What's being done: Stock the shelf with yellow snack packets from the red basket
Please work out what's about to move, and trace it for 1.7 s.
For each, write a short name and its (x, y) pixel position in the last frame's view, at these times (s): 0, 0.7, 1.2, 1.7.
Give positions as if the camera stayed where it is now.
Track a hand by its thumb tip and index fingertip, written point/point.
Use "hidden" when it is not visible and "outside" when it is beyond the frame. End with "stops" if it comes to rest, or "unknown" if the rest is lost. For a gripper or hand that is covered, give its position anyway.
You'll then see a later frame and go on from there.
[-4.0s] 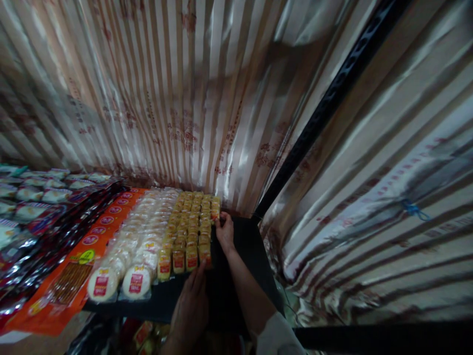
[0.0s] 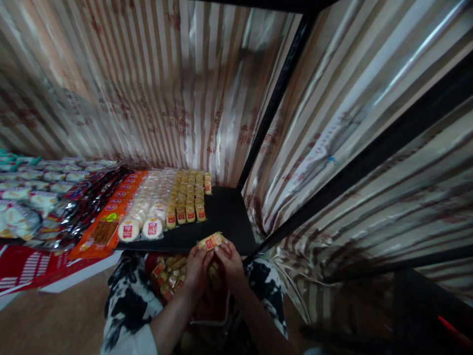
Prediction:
yellow snack packet with red label: (210, 242) (217, 201) (210, 189) (209, 189)
left hand: (206, 248)/(205, 245) (217, 214)/(216, 209) unknown
right hand: (217, 246)/(220, 239) (219, 203)/(220, 194) (212, 193)/(213, 185) (212, 194)/(213, 187)

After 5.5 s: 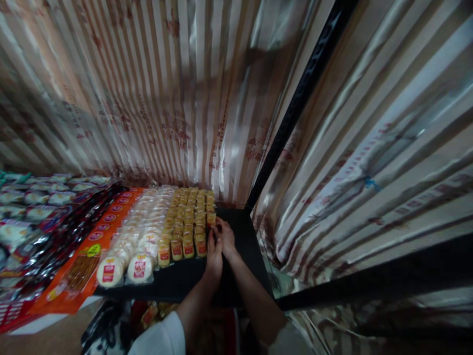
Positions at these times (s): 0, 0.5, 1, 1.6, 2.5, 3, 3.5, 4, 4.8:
yellow snack packet with red label: hidden hidden hidden hidden hidden (187, 335) (195, 313) (212, 278) (211, 226)
right hand: (214, 226)/(214, 218) (215, 227)/(214, 219) (216, 229)/(215, 221) (218, 297)/(211, 285) (202, 346)/(192, 332) (196, 348)/(190, 330) (201, 329)/(196, 314) (216, 288)/(213, 276) (214, 234)/(214, 228)

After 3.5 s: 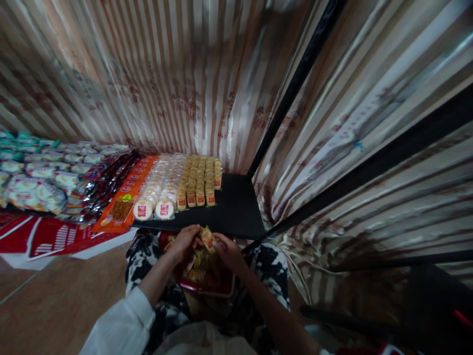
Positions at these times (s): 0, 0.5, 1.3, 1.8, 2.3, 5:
yellow snack packet with red label: (208, 239) (220, 218) (219, 186) stops
right hand: (214, 242)/(209, 236) (224, 220)/(222, 215) (222, 190)/(222, 187) (222, 190)/(221, 184) (222, 191)/(223, 186) (209, 243)/(206, 242)

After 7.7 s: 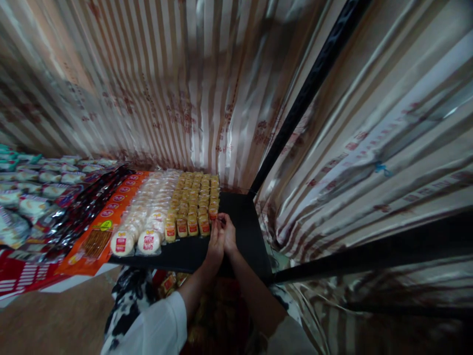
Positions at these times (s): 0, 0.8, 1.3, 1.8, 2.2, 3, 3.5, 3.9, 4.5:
yellow snack packet with red label: hidden hidden hidden hidden (203, 290) (221, 279) (227, 265) (224, 236) (213, 222)
left hand: (220, 231)/(219, 220) (204, 284)/(210, 276) unknown
right hand: (217, 221)/(217, 219) (214, 276)/(210, 270) (205, 303)/(201, 291) (207, 302)/(205, 286) (214, 308)/(212, 295) (240, 286)/(232, 293) (228, 283)/(229, 275) (227, 244)/(230, 231) (219, 228)/(217, 217)

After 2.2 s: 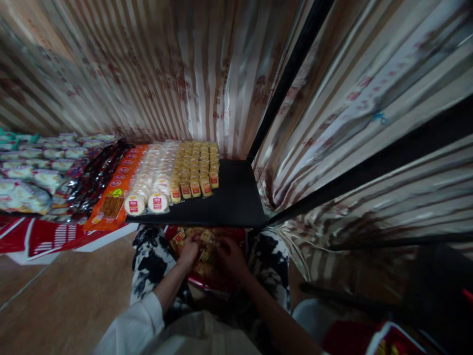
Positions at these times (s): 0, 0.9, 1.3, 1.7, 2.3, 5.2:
yellow snack packet with red label: (209, 240) (223, 228) (228, 217) (225, 196) (214, 187) (214, 187)
left hand: (202, 243)/(201, 231) (218, 231)/(212, 226) (226, 225)/(217, 221) (217, 214)/(217, 204) (206, 207)/(209, 191) (197, 242)/(199, 243)
right hand: (219, 248)/(216, 240) (239, 228)/(233, 234) (229, 225)/(229, 221) (227, 200)/(230, 190) (220, 189)/(218, 180) (212, 250)/(210, 247)

